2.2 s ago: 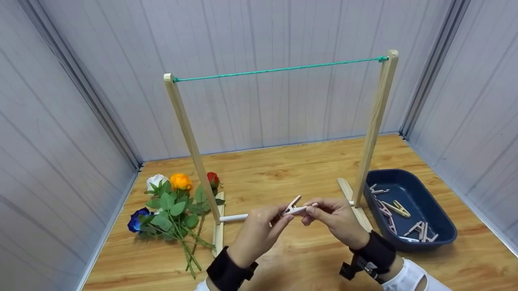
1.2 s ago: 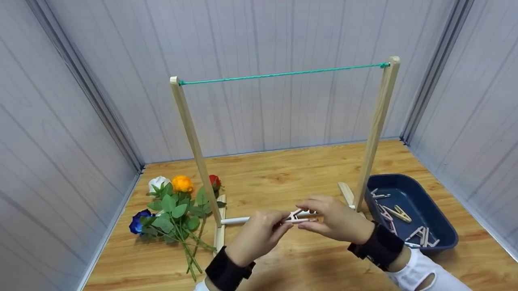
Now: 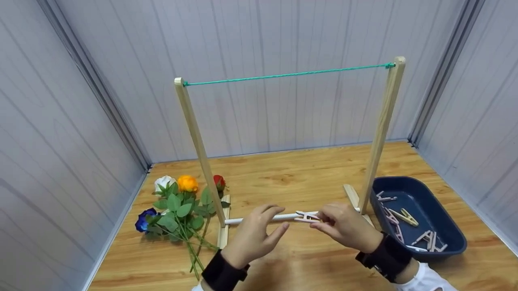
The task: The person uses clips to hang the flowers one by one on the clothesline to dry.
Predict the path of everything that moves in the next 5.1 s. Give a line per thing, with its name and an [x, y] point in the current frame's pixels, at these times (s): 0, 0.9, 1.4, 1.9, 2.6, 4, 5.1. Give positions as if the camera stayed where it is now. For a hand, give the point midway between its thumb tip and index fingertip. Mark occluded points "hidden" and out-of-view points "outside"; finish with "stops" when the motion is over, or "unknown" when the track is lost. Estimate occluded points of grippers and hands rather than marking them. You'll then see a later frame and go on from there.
white rose: hidden hidden hidden hidden [165, 215] [167, 220] [192, 199]
left hand: [284, 214] [210, 229] [203, 239] [199, 238] [197, 241] [189, 199] [157, 168]

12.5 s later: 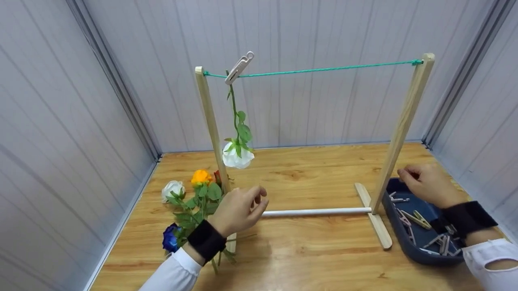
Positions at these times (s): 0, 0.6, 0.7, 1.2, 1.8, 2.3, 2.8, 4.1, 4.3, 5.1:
pale pink clothespin: [397, 198] [397, 198] [397, 198] [395, 197] [410, 160] [415, 139] [342, 185] [306, 216] [305, 217] [310, 217]
left hand: [264, 198] [264, 206] [264, 207] [266, 209] [270, 211] [280, 214] [297, 204] [302, 218] [302, 221] [277, 215]
right hand: [400, 176] [399, 199] [398, 199] [397, 200] [410, 166] [414, 150] [347, 191] [307, 213] [307, 217] [315, 221]

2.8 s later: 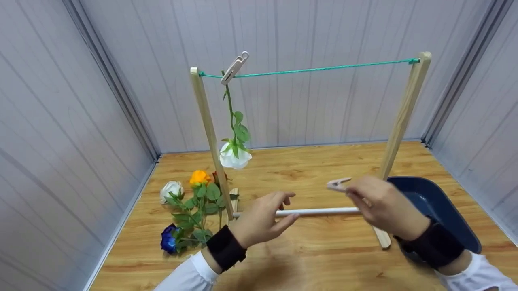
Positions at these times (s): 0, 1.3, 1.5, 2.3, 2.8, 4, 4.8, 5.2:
pale pink clothespin: [339, 185] [304, 216] [303, 218] [307, 218] [311, 219] [310, 225] stops
blue rose: [180, 238] [180, 238] [180, 238] [180, 238] [180, 238] [168, 239] [193, 244] [202, 234]
left hand: [295, 204] [299, 218] [299, 221] [275, 215] [232, 224] [218, 235] [206, 202] [199, 189]
right hand: [344, 191] [304, 213] [305, 217] [313, 221] [317, 224] [314, 228] stops

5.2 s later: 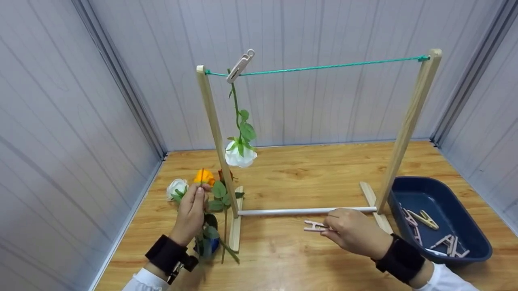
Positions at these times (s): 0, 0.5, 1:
pale pink clothespin: [315, 226] [315, 225] [312, 215]
blue rose: [207, 232] [213, 224] [219, 210]
left hand: [204, 187] [193, 182] [188, 171]

